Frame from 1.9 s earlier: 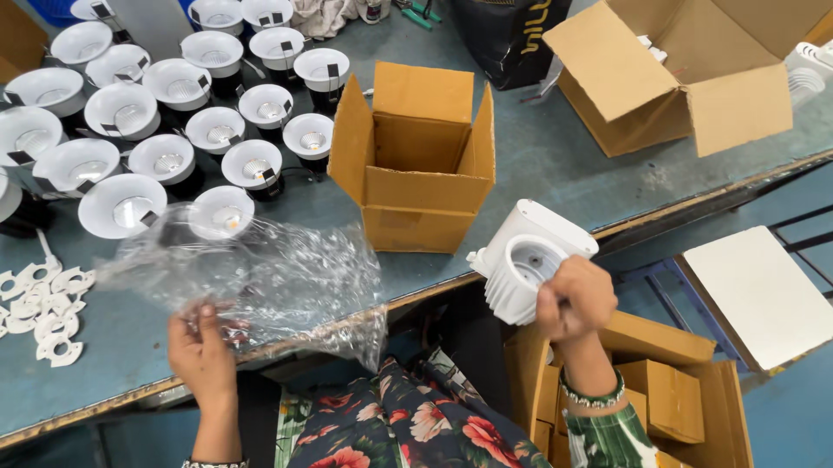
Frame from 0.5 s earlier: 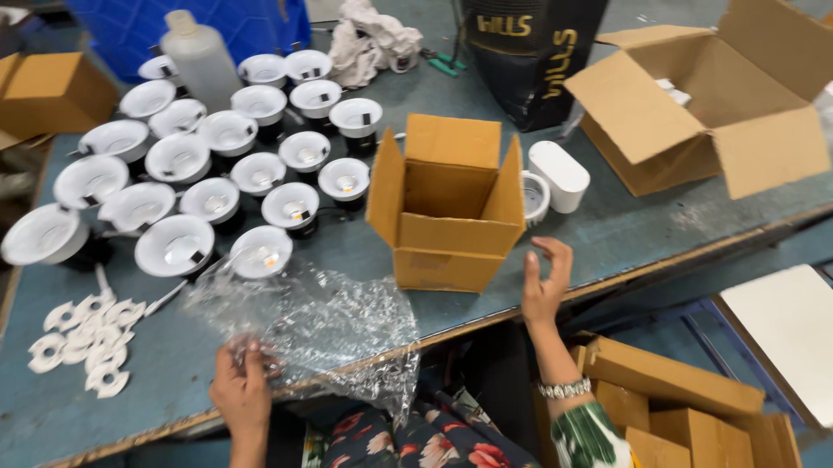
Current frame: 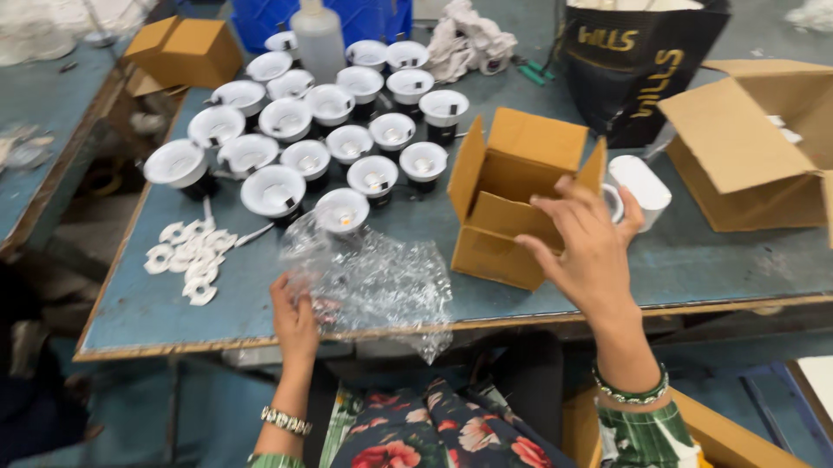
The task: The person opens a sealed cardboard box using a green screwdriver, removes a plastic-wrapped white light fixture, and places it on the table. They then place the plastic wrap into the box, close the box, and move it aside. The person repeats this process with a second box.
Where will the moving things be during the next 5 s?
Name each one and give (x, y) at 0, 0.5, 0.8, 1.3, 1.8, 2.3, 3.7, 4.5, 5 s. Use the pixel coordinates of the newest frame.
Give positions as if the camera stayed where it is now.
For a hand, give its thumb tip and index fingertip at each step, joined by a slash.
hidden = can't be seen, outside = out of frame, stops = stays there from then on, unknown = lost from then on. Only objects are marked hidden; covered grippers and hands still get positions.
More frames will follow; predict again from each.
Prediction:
clear plastic wrap: (371, 286) (323, 177) (522, 229) (500, 239) (488, 226) (488, 226) hidden hidden hidden
small brown cardboard box: (521, 208) (505, 233) (517, 239) (510, 240) (502, 250) (499, 250) (492, 261) stops
left hand: (305, 294)/(291, 275) (208, 192)/(199, 178) (478, 233)/(498, 223) (471, 272)/(465, 263) (509, 159)/(485, 119) (493, 153)/(457, 121) (443, 226)/(434, 179) (483, 239)/(472, 201) (518, 262)/(516, 221)
right hand: (527, 234)/(548, 200) (521, 314)/(510, 313) (516, 332)/(511, 331) (521, 329)/(517, 331) (538, 275)/(554, 247) (533, 258)/(577, 197) (503, 310)/(512, 261) (497, 311)/(512, 270) (489, 307)/(510, 278)

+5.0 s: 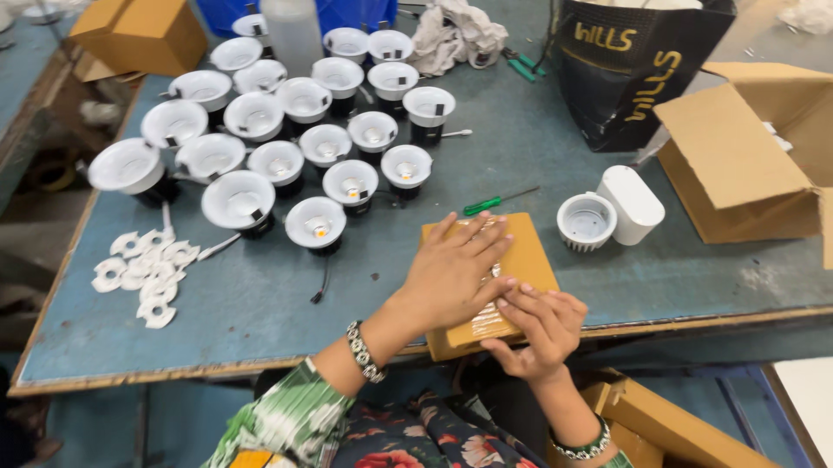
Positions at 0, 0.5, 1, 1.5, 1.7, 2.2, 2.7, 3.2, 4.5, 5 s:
small brown cardboard box: (489, 283) (491, 284) (496, 289) (656, 310) (713, 287) (773, 256) (788, 244) (794, 238) (762, 199) (757, 172)
large open cardboard box: (758, 153) (758, 153) (758, 153) (758, 153) (758, 153) (758, 153) (814, 136) (818, 125) (829, 92) (817, 81)
left hand: (511, 285)/(509, 239) (503, 276)/(510, 237) (407, 300)/(384, 258) (572, 354)/(582, 315) (554, 357)/(557, 327) (503, 332)/(509, 328) (504, 334)/(508, 330) (503, 336)/(509, 333) (507, 341)/(509, 337) (506, 343)/(505, 337)
right hand: (480, 335)/(503, 303) (480, 337)/(505, 302) (485, 363)/(525, 311) (599, 352)/(661, 325) (658, 308)/(721, 292) (716, 269)/(776, 255) (744, 262)/(804, 249) (745, 246)/(807, 237) (713, 193)/(763, 187) (716, 167)/(762, 157)

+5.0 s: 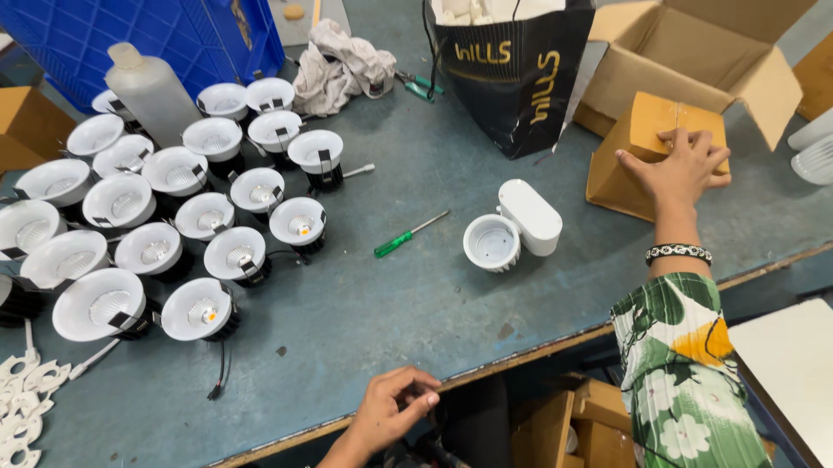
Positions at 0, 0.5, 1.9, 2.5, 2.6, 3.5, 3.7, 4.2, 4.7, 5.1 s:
small brown cardboard box: (656, 159) (650, 129) (674, 228) (718, 265) stops
large open cardboard box: (683, 62) (684, 32) (633, 147) stops
left hand: (434, 395)/(435, 386) (428, 408)/(430, 400) (431, 409)/(429, 399) (434, 411)/(434, 401) (432, 409)/(433, 400) (440, 409)/(442, 397) (431, 416)/(435, 402) (431, 417)/(432, 402) (438, 420)/(437, 404) (444, 424)/(441, 406)
right hand: (621, 158)/(661, 141) (613, 133)/(649, 119) (651, 236)/(694, 215) outside outside outside outside outside outside outside

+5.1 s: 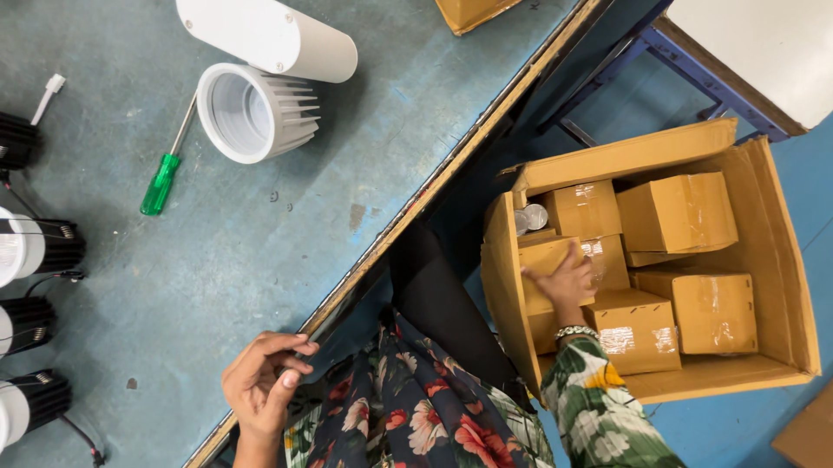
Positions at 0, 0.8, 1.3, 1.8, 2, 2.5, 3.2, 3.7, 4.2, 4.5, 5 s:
white track light fixture: (264, 74) (264, 74) (264, 74) (264, 74) (264, 74) (264, 74) (264, 74) (264, 74) (264, 74) (264, 74) (235, 47)
small taped brown cardboard box: (556, 276) (553, 272) (552, 278) (596, 279) (592, 284) outside outside stops
left hand: (295, 364)/(299, 338) (291, 370)/(295, 343) (298, 352)/(300, 332) (294, 344)/(296, 332) (282, 354)/(289, 339) outside (99, 428)/(91, 391) (107, 422)/(96, 391) (108, 417)/(98, 389) (122, 406)/(103, 386) (120, 409)/(105, 389)
right hand: (523, 270)/(576, 241) (546, 321)/(518, 261) (540, 320)/(519, 256) (589, 287)/(656, 236) (629, 315)/(715, 246) (197, 414)/(134, 282) (393, 348)/(388, 340) (395, 294)/(388, 287) (466, 231)/(467, 214) (279, 224)/(257, 204) (261, 132)/(254, 113)

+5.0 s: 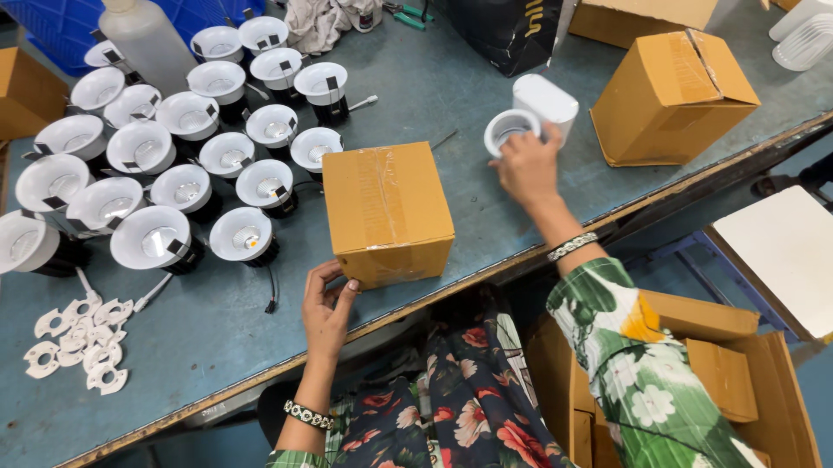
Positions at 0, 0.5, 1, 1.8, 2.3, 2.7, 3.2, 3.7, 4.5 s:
white track light fixture: (531, 117) (524, 131) (514, 132) stops
small taped brown cardboard box: (388, 214) (388, 214) (388, 214) (388, 214) (388, 214) (388, 214) (386, 210) (399, 231) (381, 241)
green screwdriver: (442, 140) (442, 140) (442, 140) (472, 130) (490, 124) (508, 142) (419, 134) (420, 146) (440, 171)
left hand: (354, 281)/(346, 266) (356, 279)/(348, 264) (357, 280)/(349, 265) (356, 276)/(348, 262) (357, 276)/(348, 260) (357, 279)/(349, 262) (354, 280)/(347, 262) (378, 300)/(366, 291) (378, 302)/(366, 295)
right hand: (494, 164)/(502, 151) (563, 93)/(553, 102) (559, 114)/(576, 110) (424, 159)/(429, 150) (479, 120)/(483, 117) (506, 118)/(485, 124) (396, 135)/(393, 131) (397, 148)/(399, 150) (447, 138)/(436, 175)

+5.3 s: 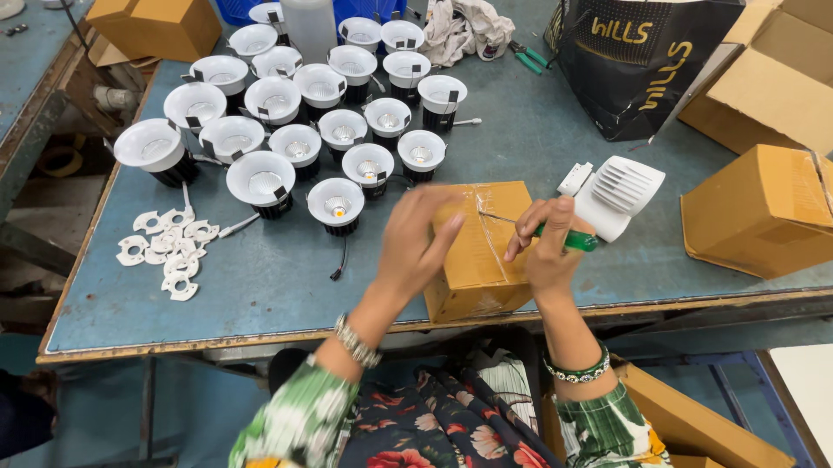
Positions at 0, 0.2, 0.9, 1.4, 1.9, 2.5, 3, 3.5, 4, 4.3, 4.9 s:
small taped brown cardboard box: (479, 251) (479, 251) (479, 251) (479, 251) (479, 251) (479, 251) (480, 255) (462, 257) (462, 259) (471, 257) (469, 253)
green screwdriver: (543, 230) (521, 239) (534, 239) (531, 246) (536, 239) (645, 355) (515, 225) (495, 231) (496, 230) (569, 232) (542, 189)
left hand: (453, 222)/(449, 206) (476, 173)/(472, 179) (473, 179)/(471, 184) (472, 181)/(471, 184) (475, 188)/(478, 195) (491, 199)/(491, 198) (481, 264)/(482, 248) (482, 288)/(469, 251) (481, 277)/(480, 246) (492, 249)/(472, 245) (496, 264)/(473, 249)
right hand: (566, 202)/(530, 234) (526, 210)/(507, 244) (539, 208)/(519, 243) (535, 215)/(519, 251) (538, 202)/(526, 246) (612, 312)/(600, 347) (501, 209)/(495, 195) (489, 229)/(487, 196) (502, 231)/(485, 194) (550, 196)/(533, 187) (555, 157)/(519, 185)

